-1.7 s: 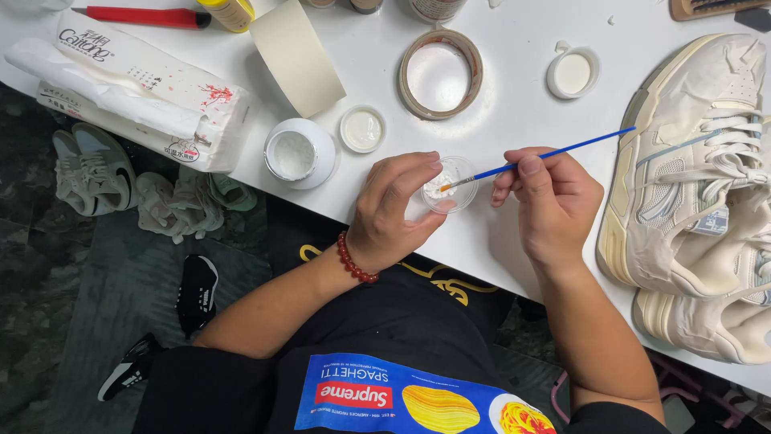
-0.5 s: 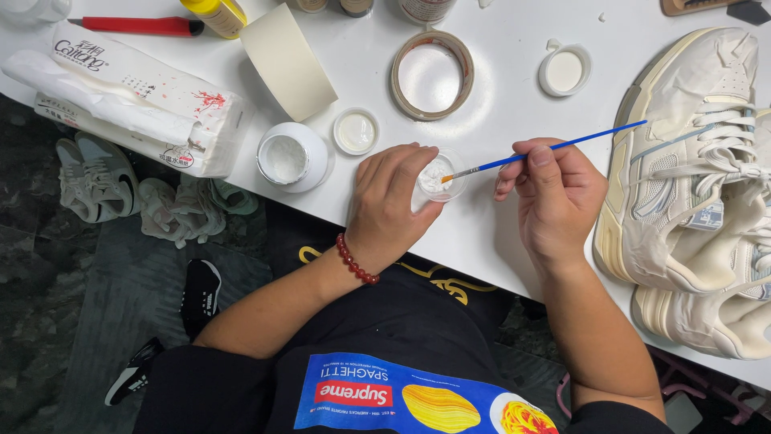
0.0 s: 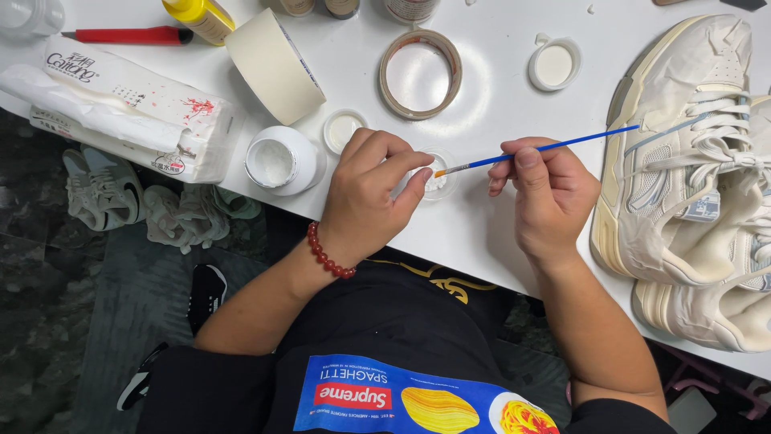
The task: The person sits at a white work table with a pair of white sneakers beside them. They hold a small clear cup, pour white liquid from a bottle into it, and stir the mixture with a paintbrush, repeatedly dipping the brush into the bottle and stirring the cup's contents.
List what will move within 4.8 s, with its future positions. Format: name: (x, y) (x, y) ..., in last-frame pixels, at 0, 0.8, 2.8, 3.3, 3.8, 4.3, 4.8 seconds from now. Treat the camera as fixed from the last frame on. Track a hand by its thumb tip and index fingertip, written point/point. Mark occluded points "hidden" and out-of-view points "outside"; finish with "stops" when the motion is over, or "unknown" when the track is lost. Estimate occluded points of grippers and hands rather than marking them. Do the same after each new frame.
blue paintbrush: (537, 149) (533, 149) (491, 145) (504, 153) (531, 142) (525, 136) (543, 131)
right hand: (527, 152)/(508, 148) (520, 152)/(501, 149) (488, 151)/(474, 146) (492, 154)/(485, 148) (509, 142)/(504, 137) (509, 140)/(504, 138) (537, 131)/(522, 134)

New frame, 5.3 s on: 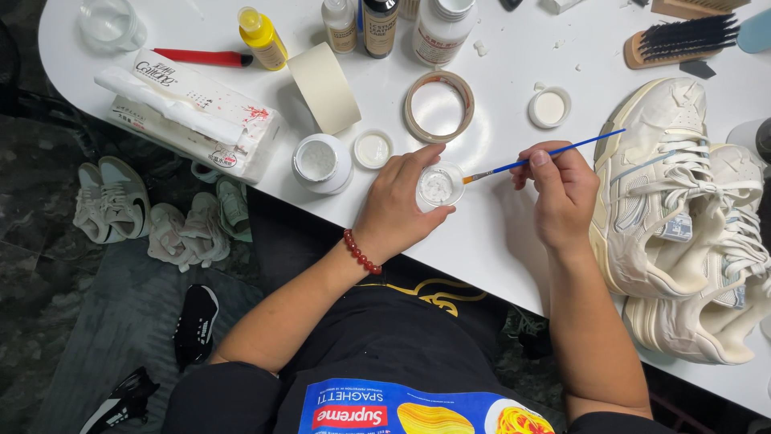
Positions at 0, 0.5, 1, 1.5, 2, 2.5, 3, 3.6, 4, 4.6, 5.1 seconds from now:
blue paintbrush: (543, 156) (544, 154) (541, 155) (537, 155) (538, 153) (540, 153) (552, 161) (589, 157) stops
white bottle with blue label: (322, 163) (322, 163) (322, 163) (322, 163) (322, 163) (322, 163) (322, 163) (322, 163) (322, 163) (330, 167) (385, 176)
left hand: (449, 211)/(439, 147) (449, 212)/(441, 146) (448, 212)/(440, 146) (448, 212)/(440, 147) (447, 212)/(439, 149) (447, 213)/(439, 152) (441, 211)/(438, 157) (445, 220)/(443, 164) (444, 221)/(441, 162) (353, 183)/(307, 137) (387, 191)/(390, 152)
right hand: (538, 154)/(525, 156) (539, 152)/(526, 155) (535, 154)/(524, 156) (532, 153)/(521, 155) (529, 148)/(524, 158) (530, 150)/(526, 158) (543, 154)/(536, 160) (586, 149)/(574, 156) (583, 148)/(570, 157) (582, 152)/(567, 164) (582, 149)/(565, 158)

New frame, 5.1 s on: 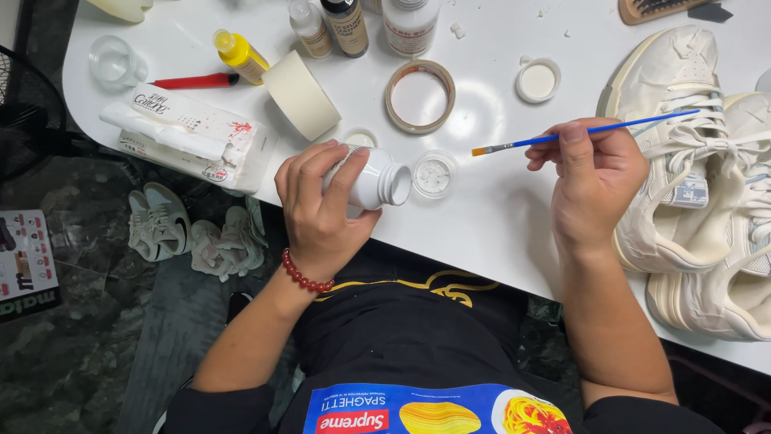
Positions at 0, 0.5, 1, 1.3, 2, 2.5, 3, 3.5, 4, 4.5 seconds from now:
blue paintbrush: (585, 131) (549, 130) (522, 152) (554, 146) (542, 149) (490, 167) (494, 157) (502, 154) (505, 154) (511, 152)
white bottle with blue label: (365, 177) (380, 173) (380, 165) (388, 164) (386, 158) (392, 162) (401, 156) (400, 151) stops
left hand: (377, 190)/(364, 154) (378, 191)/(384, 145) (371, 185)/(395, 139) (373, 183)/(405, 139) (374, 180)/(408, 136) (378, 182)/(410, 138) (385, 171)/(423, 139) (394, 159)/(425, 138) (394, 158)/(427, 137) (399, 156)/(433, 140)
right hand: (574, 124)/(559, 136) (531, 135)/(543, 101) (522, 152)/(518, 131) (533, 142)/(527, 126) (521, 151)/(511, 148) (468, 170)/(455, 161) (469, 166)/(454, 161) (480, 161)/(465, 157) (486, 159)/(472, 156) (488, 159)/(473, 157)

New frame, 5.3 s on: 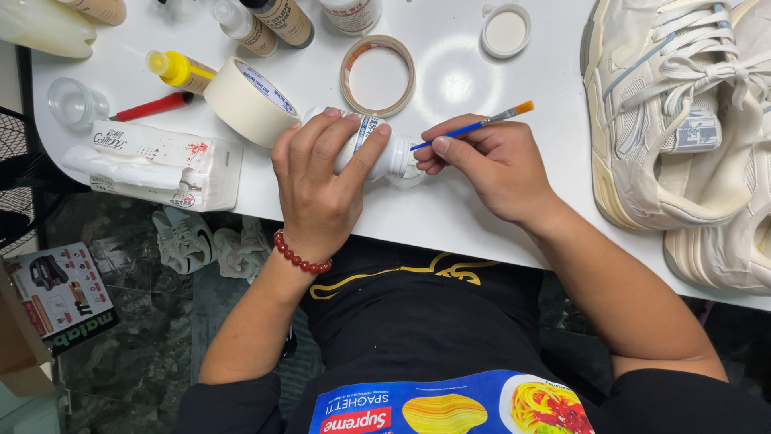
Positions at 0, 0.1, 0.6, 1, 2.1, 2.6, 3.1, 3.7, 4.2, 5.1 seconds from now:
blue paintbrush: (472, 127) (473, 122) (474, 120) (472, 136) (474, 113) (480, 113) (468, 113) (476, 114) (476, 116) (449, 175)
white bottle with blue label: (360, 143) (361, 144) (358, 144) (351, 144) (347, 139) (343, 140) (345, 142) (343, 138) (341, 139) (349, 152)
left hand: (359, 152)/(383, 128) (359, 152)/(384, 127) (355, 154)/(382, 129) (340, 160)/(367, 125) (342, 153)/(370, 122) (343, 149)/(369, 124) (349, 151)/(372, 129) (349, 147)/(371, 130) (344, 152)/(368, 127) (346, 168)/(361, 130)
right hand: (443, 140)/(426, 137) (447, 137)/(431, 136) (451, 132)/(436, 133) (446, 144)/(432, 134) (466, 114)/(449, 119) (461, 121)/(447, 122) (454, 122)/(435, 126) (466, 115)/(450, 121) (462, 121)/(447, 123) (423, 170)/(421, 167)

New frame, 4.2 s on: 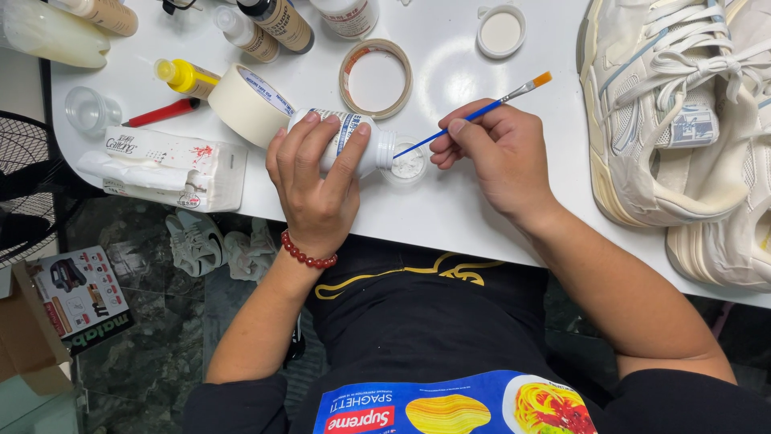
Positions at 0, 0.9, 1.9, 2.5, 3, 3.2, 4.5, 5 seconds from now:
blue paintbrush: (472, 117) (444, 174) (422, 148) (453, 139) (468, 144) (444, 140) (464, 144) (485, 104)
small clear cup with white contents: (406, 164) (406, 164) (406, 164) (412, 180) (420, 179) (426, 167) (417, 167) (413, 164)
white bottle with blue label: (341, 141) (349, 153) (247, 185) (253, 182) stops
left hand: (344, 153)/(366, 128) (347, 169)/(359, 131) (283, 196)/(198, 180) (405, 193)/(385, 139) (420, 191)/(389, 129) (419, 188)/(398, 130) (424, 188)/(394, 130) (421, 187)/(389, 126)
right hand: (458, 121)/(444, 124) (420, 170)/(417, 166) (402, 156)/(405, 158) (427, 144)/(430, 146) (441, 150)/(442, 150) (426, 147)/(424, 146) (439, 150)/(446, 152) (466, 115)/(466, 120)

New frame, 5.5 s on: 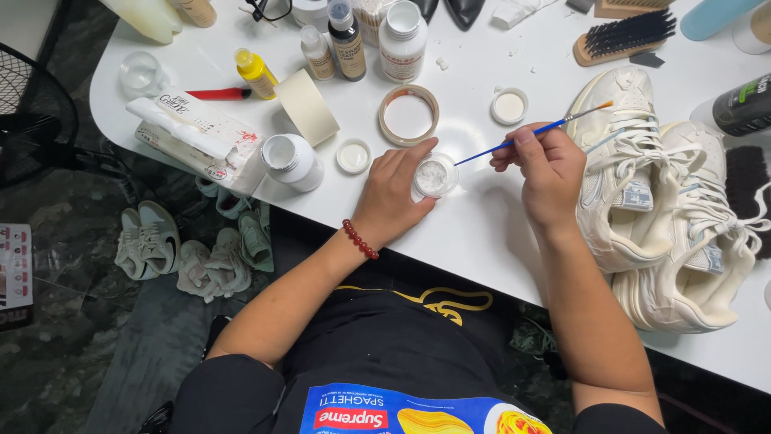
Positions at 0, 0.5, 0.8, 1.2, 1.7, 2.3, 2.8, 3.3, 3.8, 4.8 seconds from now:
blue paintbrush: (534, 134) (533, 132) (545, 127) (557, 124) (553, 128) (560, 124) stops
small clear cup with white contents: (435, 176) (439, 176) (442, 182) (420, 87) (467, 100) (436, 180) (444, 178) stops
white bottle with red lettering: (402, 41) (402, 41) (402, 41) (402, 41) (402, 41) (402, 41) (392, 40) (401, 30) (408, 90) (425, 146)
left hand: (432, 193)/(427, 136) (445, 201)/(434, 138) (442, 216)/(436, 141) (427, 130)/(421, 28) (443, 138)/outside (435, 207)/(447, 138) (412, 73)/(361, 20) (419, 51)/(382, 19) (423, 110)/(388, 59) (395, 160)/(429, 125)
right hand: (522, 134)/(511, 139) (526, 129)/(510, 133) (539, 120)/(523, 127) (549, 119)/(534, 123) (544, 122)/(530, 125) (557, 117)/(540, 123) (566, 114)/(547, 121) (562, 114)/(542, 124) stops

